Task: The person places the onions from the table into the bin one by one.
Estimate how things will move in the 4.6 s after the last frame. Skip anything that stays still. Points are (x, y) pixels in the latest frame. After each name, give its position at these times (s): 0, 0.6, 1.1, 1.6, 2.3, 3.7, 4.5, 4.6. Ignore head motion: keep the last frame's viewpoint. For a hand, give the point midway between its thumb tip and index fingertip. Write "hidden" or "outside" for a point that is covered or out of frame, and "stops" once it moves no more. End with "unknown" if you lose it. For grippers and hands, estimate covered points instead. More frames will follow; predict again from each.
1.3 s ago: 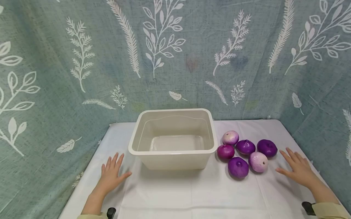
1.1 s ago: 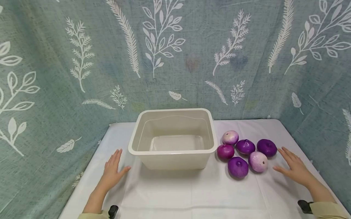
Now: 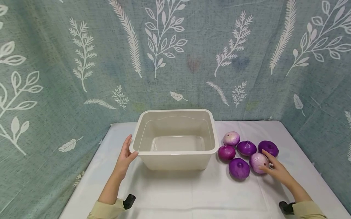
white and purple onion: (259, 163) (259, 163) (259, 164) (259, 164) (262, 162) (256, 127) (231, 111) (227, 111)
right hand: (253, 158) (251, 161) (251, 162) (250, 163) (254, 161) (248, 125) (222, 110) (219, 109)

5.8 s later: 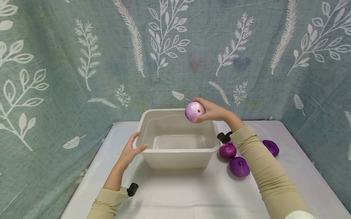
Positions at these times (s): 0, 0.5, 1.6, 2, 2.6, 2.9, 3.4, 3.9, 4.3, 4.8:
white and purple onion: (195, 112) (190, 117) (179, 148) stops
dark purple onion: (240, 167) (240, 167) (240, 167) (240, 167) (240, 167) (240, 168) (240, 168) (243, 163) (248, 154) (249, 146)
right hand: (187, 110) (183, 114) (210, 114) (227, 135) (231, 159) (229, 167) (229, 168) (233, 163) (237, 154) (239, 145)

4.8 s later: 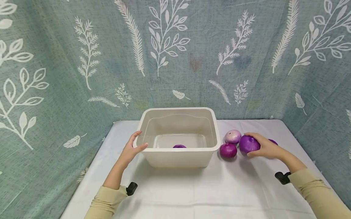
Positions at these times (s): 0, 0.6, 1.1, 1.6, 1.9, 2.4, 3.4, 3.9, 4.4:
dark purple onion: (250, 145) (244, 130) (236, 120) (222, 114) (211, 114) (196, 117) (171, 145) stops
right hand: (239, 144) (234, 129) (226, 119) (212, 114) (202, 113) (187, 117) (181, 117) (202, 113) (218, 122)

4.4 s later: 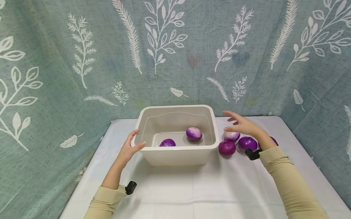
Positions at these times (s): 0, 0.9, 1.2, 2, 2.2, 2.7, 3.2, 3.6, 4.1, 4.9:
magenta onion: (227, 148) (227, 148) (227, 148) (227, 148) (227, 148) (227, 147) (231, 142) (232, 135) (234, 125) (227, 111)
right hand: (217, 120) (222, 140) (222, 143) (219, 146) (218, 146) (219, 145) (222, 141) (224, 133) (225, 123) (218, 109)

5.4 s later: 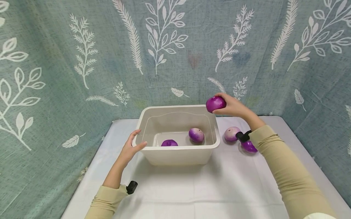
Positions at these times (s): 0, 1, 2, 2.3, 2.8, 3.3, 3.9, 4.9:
magenta onion: (216, 105) (192, 108) (181, 143) stops
right hand: (207, 104) (183, 107) (196, 103) (211, 105) (237, 112) (253, 123) (261, 135) (260, 141)

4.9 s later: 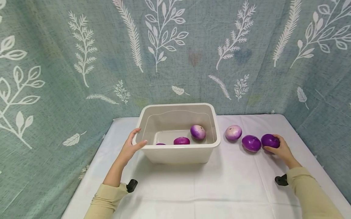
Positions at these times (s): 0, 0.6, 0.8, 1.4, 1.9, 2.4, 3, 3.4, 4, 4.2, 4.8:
dark purple onion: (270, 142) (271, 142) (273, 139) (270, 125) (263, 117) (254, 110) (233, 103) (219, 101) (197, 105) (193, 107) (186, 114)
right hand: (262, 140) (263, 140) (264, 137) (262, 122) (256, 113) (247, 106) (226, 100) (211, 98) (189, 103) (184, 105) (179, 106)

